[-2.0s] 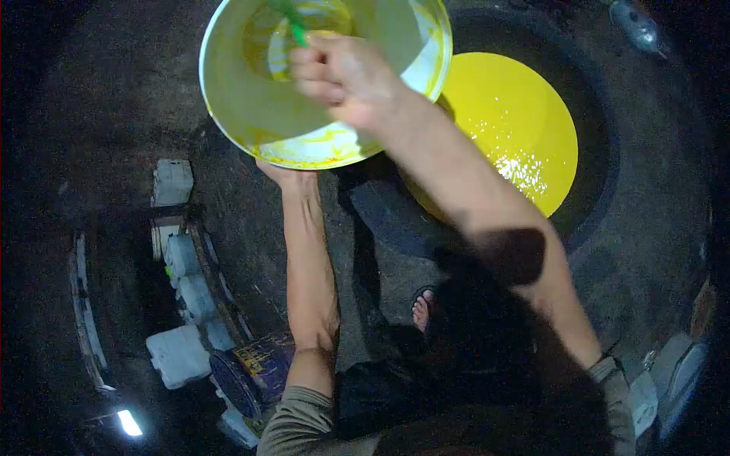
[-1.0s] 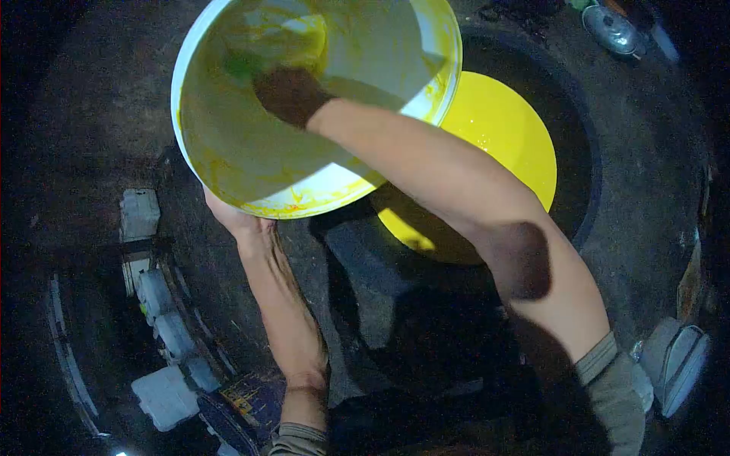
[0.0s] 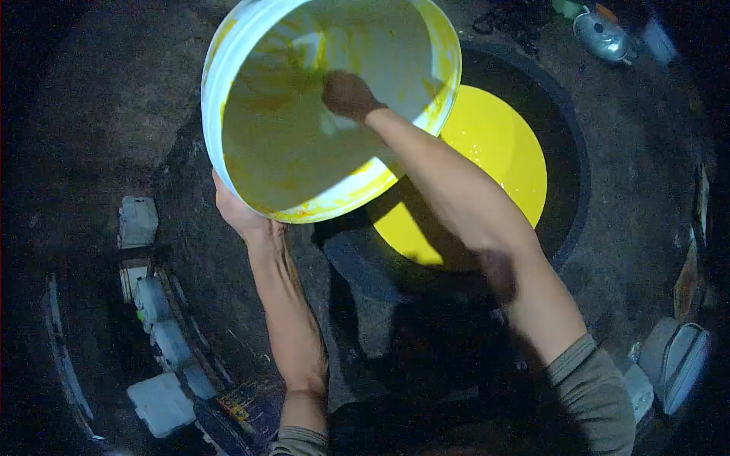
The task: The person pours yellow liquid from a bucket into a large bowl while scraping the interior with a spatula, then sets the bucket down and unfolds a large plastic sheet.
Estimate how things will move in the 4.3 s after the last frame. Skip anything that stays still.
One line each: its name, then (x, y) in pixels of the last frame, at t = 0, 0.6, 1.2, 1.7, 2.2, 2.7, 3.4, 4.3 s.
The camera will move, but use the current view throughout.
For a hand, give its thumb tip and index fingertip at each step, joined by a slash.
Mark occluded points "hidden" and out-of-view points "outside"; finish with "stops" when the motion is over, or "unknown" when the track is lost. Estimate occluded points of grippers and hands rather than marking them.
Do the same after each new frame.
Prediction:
green spatula: (321, 78) (310, 83) (307, 50) (315, 81) (266, 38) (297, 68) (288, 44) (286, 32)
right hand: (324, 90)/(327, 86) (318, 88)/(318, 85) (310, 86)/(313, 71) (315, 96)/(314, 84) (283, 72)/(275, 50) (305, 94)/(301, 77) (302, 72)/(299, 58) (292, 59)/(290, 51)

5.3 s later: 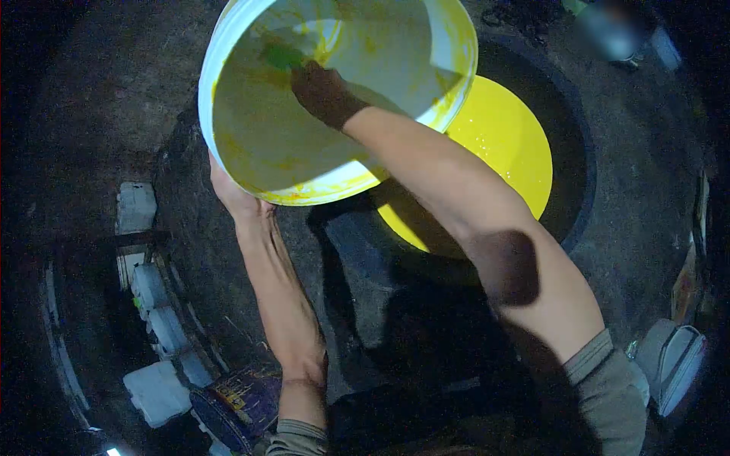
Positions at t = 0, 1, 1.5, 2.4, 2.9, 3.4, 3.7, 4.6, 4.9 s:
white bucket with yellow label: (334, 82) (343, 95) (341, 88) (344, 69) (333, 71) (350, 69) stops
green spatula: (290, 59) (282, 71) (333, 34) (272, 76) (509, 144) (563, 221) (530, 236) (486, 129) (437, 169)
left hand: (222, 143)/(231, 123) (228, 148)/(239, 130) (229, 136)/(240, 116) (209, 127)/(237, 104) (209, 139)/(237, 113) (219, 122)/(242, 105) (220, 124)/(248, 101) (233, 114)/(259, 100) (237, 117)/(262, 106)
right hand: (301, 89)/(297, 78) (296, 93)/(299, 92) (329, 50)/(328, 54) (292, 86)/(288, 79) (558, 183)/(541, 164) (600, 280)/(603, 254) (578, 281)/(564, 254) (538, 163)/(520, 138) (482, 191)/(469, 175)

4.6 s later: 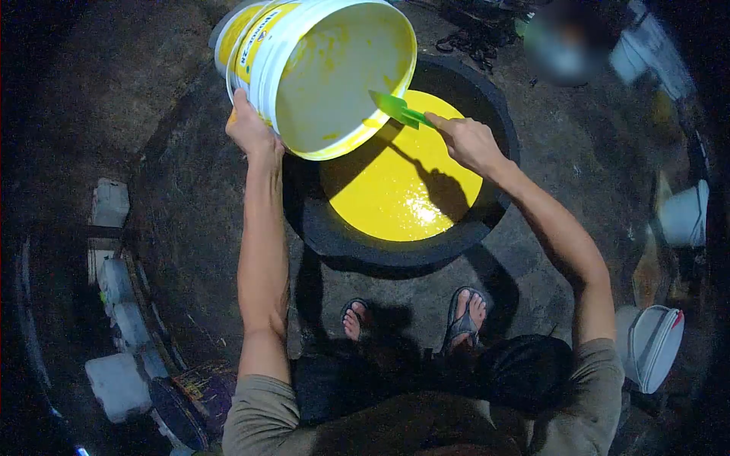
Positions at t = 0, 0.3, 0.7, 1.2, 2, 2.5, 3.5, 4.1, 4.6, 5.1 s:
green spatula: (405, 113) (371, 144) (371, 150) (451, 196) (358, 156) (449, 198) (401, 141) (402, 148) (457, 198) (402, 117)
right hand: (446, 133)/(431, 117) (405, 157)/(396, 149) (422, 171)/(408, 160) (502, 237)/(481, 210) (391, 160)/(382, 157) (503, 231)/(482, 205) (441, 154)/(429, 143) (465, 175)/(450, 156) (509, 228)/(486, 203) (447, 136)/(427, 115)

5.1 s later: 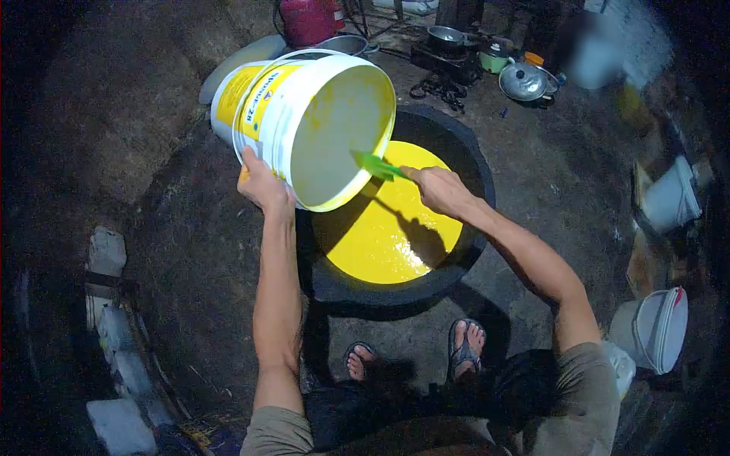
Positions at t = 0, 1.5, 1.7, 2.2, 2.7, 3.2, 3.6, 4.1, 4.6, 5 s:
white bucket with yellow label: (306, 128) (309, 126) (308, 126) (305, 129) (297, 132) (299, 130) (298, 138) (298, 144) (297, 140) (294, 138)
green spatula: (383, 169) (438, 241) (404, 147) (397, 139) (401, 222) (373, 164) (301, 115) (281, 147) (279, 134) (428, 177)
left hand: (245, 146)/(260, 140) (238, 141)/(257, 132) (243, 142)/(256, 136) (248, 145)/(259, 139) (224, 159)/(235, 148) (231, 153)/(243, 145) (234, 169)/(244, 159) (233, 173)/(244, 162) (225, 169)/(237, 159) (225, 166)/(235, 155)
right hand: (425, 181)/(406, 164) (481, 249)/(460, 230) (453, 172)/(433, 147) (434, 163)/(426, 145) (467, 244)/(438, 219) (424, 178)/(401, 163) (309, 132)/(307, 127) (286, 152)/(288, 152) (300, 146)/(294, 147) (487, 209)/(465, 183)

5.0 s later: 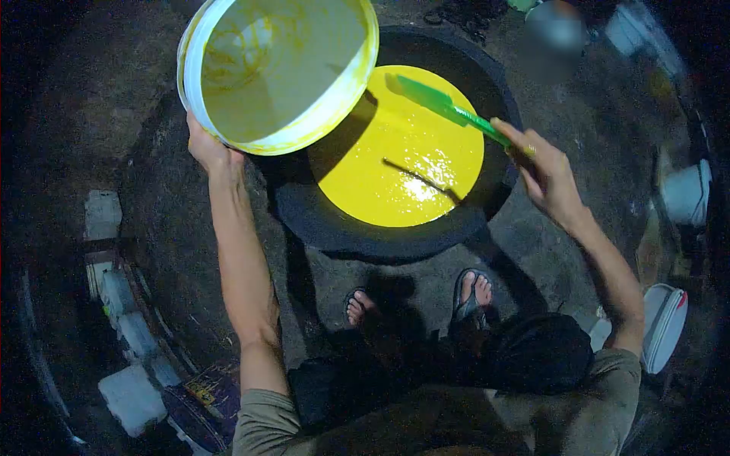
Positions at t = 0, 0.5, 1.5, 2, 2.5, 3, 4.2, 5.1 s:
white bucket with yellow label: (278, 63) (285, 57) (284, 53) (288, 55) (290, 60) (277, 47) (274, 61) (298, 48)
green spatula: (449, 109) (461, 179) (294, 67) (295, 25) (256, 81) (448, 172) (386, 47) (407, 137)
left hand: (194, 106)/(207, 91) (196, 94)/(213, 82) (199, 87)/(216, 76) (201, 91)/(222, 79) (197, 96)/(217, 83) (182, 98)/(206, 82) (246, 14)/(238, 44) (226, 37)/(235, 56)
right hand: (519, 160)/(497, 124) (517, 211)/(493, 182) (317, 65)/(304, 50) (305, 44)/(308, 35) (284, 94)/(281, 94) (508, 204)/(480, 178) (437, 64)/(418, 47) (486, 183)/(460, 142)

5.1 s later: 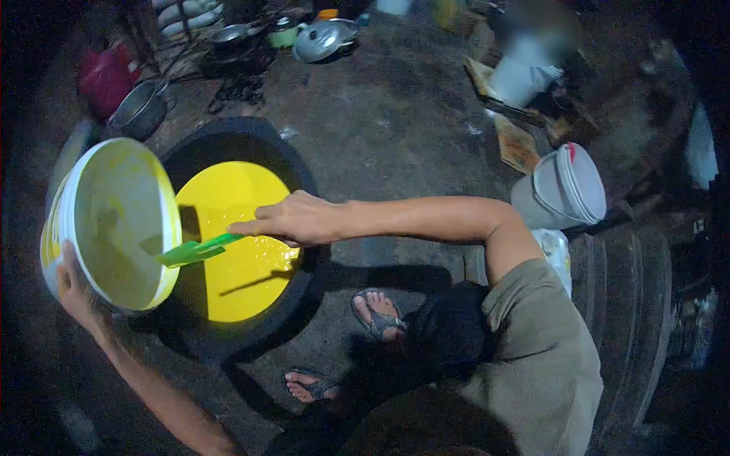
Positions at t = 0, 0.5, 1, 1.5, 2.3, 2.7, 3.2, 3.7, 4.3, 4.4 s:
white bucket with yellow label: (112, 225) (110, 226) (101, 235) (99, 259) (108, 250) (108, 250) (106, 236) stops
green spatula: (200, 250) (264, 252) (264, 248) (173, 189) (198, 253) (196, 269) (176, 170) (183, 173) (195, 259) (196, 257)
left hand: (68, 243)/(81, 253) (67, 242)/(82, 257) (68, 250)/(77, 251) (75, 249)/(84, 265) (86, 248)/(94, 264) (83, 250)/(92, 267) (67, 219)/(75, 236) (74, 209)/(80, 227) (79, 210)/(87, 234) (74, 217)/(82, 238)
right hand: (279, 237)/(234, 227) (328, 250)/(287, 238) (328, 249)/(295, 240) (235, 182)/(198, 177) (229, 235)/(219, 235) (251, 249)/(228, 243) (239, 166)/(199, 157) (214, 166)/(206, 157) (225, 234)/(217, 236) (236, 236)/(222, 233)

